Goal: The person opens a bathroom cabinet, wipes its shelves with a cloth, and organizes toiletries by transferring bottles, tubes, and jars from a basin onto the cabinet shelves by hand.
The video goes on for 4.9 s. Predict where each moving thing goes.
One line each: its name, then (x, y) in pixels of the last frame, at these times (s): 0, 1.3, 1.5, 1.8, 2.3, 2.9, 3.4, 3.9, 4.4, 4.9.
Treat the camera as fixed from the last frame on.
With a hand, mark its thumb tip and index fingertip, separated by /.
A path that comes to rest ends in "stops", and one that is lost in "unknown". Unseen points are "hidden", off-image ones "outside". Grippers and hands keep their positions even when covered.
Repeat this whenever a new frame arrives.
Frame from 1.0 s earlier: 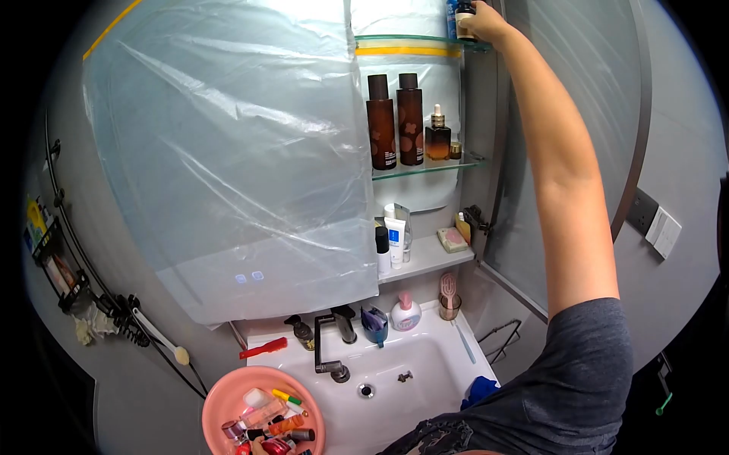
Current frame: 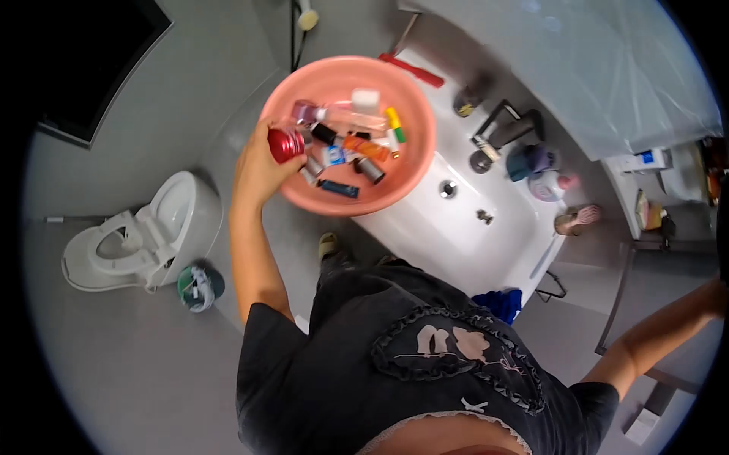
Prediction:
orange bottle with silver cap: (366, 147) (450, 131) (487, 140) (586, 162) hidden hidden hidden hidden hidden hidden
red jar with silver lid: (287, 143) (339, 157) (341, 161) (341, 162) (334, 158) (334, 158) (334, 158) (338, 155) (340, 148) (407, 153)
left hand: (303, 161)/(277, 121) (334, 171)/(340, 139) (337, 178)/(346, 140) (344, 177)/(357, 130) (328, 162)/(324, 127) (304, 166)/(291, 137) (296, 143)/(288, 122) (327, 177)/(332, 142) (323, 152)/(342, 131) (381, 155)/(421, 149)

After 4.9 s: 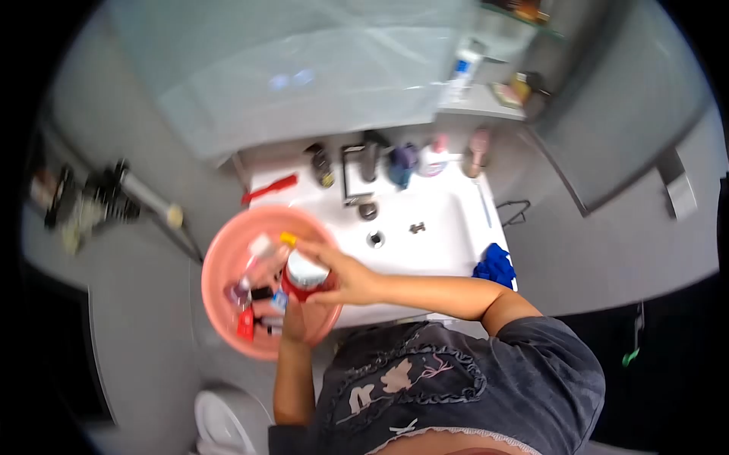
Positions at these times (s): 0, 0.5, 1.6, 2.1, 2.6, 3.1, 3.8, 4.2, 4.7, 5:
red jar with silver lid: (306, 274) (490, 144) (477, 89) stops
gray dropper bottle with black cap: (270, 322) (270, 322) (270, 322) (270, 322) (282, 315) (306, 303) (588, 28) (552, 7) (550, 6) (546, 3)
left hand: (291, 297)/(313, 260) (412, 271)/(412, 246) (351, 294)/(339, 271) (243, 321)/(236, 307) (271, 319)/(271, 314) (313, 317)/(300, 296) (351, 263)/(343, 238) (329, 270)/(319, 248) (326, 272)/(318, 252) (331, 268)/(323, 246)
right hand: (315, 301)/(297, 242) (487, 157)/(509, 129) (478, 93)/(493, 71) (436, 202)/(434, 179) (356, 272)/(342, 259) (324, 308)/(299, 284) (576, 39)/(579, 30) (542, 13)/(549, 10) (543, 15)/(547, 9) (536, 13)/(544, 5)

